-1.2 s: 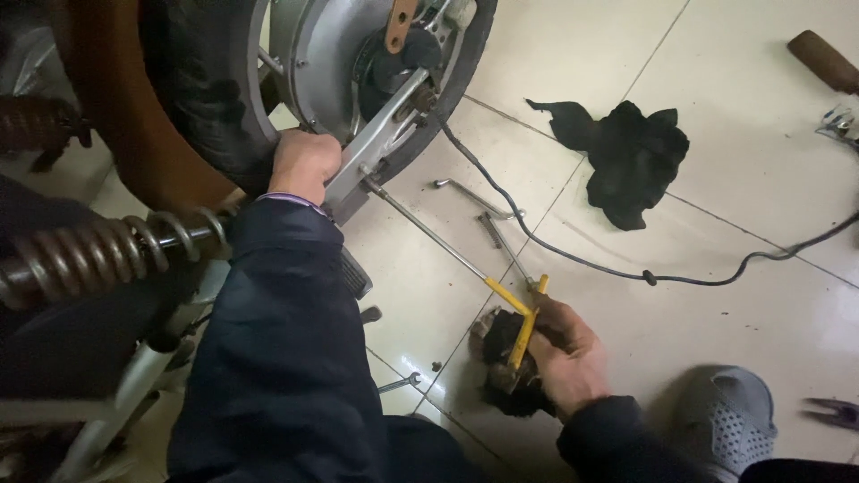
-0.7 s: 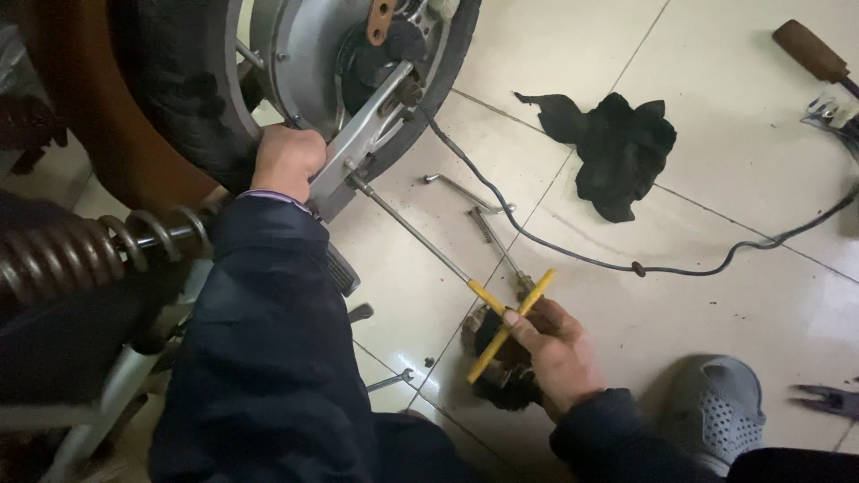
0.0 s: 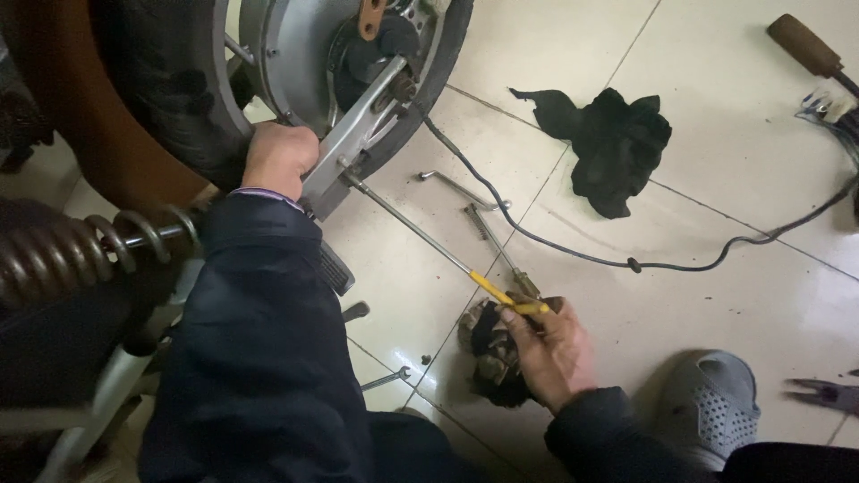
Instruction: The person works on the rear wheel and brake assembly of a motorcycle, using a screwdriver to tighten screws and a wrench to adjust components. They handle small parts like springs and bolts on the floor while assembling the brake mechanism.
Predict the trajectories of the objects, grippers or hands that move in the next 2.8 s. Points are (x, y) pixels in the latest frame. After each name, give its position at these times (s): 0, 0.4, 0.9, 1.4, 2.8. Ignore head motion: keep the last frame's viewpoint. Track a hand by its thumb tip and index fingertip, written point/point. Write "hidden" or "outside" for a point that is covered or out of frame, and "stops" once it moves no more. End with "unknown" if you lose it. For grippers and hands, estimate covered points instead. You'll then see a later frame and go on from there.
left hand: (297, 142)/(286, 144) (301, 143)/(286, 144) (299, 140)/(286, 148) (295, 138)/(295, 160) (292, 133)/(292, 148)
right hand: (506, 320)/(503, 316) (520, 308)/(535, 280) (514, 313)/(507, 309) (529, 318)/(519, 285) (504, 298)/(528, 281)

